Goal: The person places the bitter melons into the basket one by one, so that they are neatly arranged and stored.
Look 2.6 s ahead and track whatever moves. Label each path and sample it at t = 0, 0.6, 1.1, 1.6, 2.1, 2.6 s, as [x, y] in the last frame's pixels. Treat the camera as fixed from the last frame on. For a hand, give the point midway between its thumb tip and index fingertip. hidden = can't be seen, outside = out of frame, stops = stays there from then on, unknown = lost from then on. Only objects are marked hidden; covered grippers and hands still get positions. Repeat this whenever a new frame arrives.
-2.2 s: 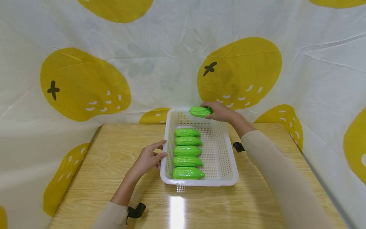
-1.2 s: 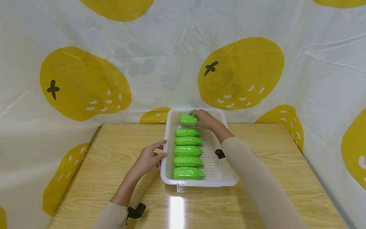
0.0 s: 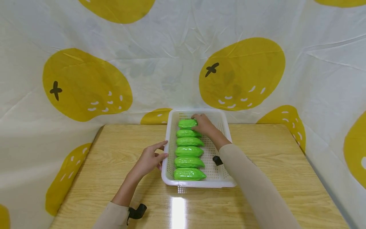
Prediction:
left hand: [171, 148] [171, 149] [171, 149] [171, 149] [171, 148] [163, 143]
right hand: [195, 123] [196, 122] [198, 120] [202, 119] [206, 111] [216, 110]

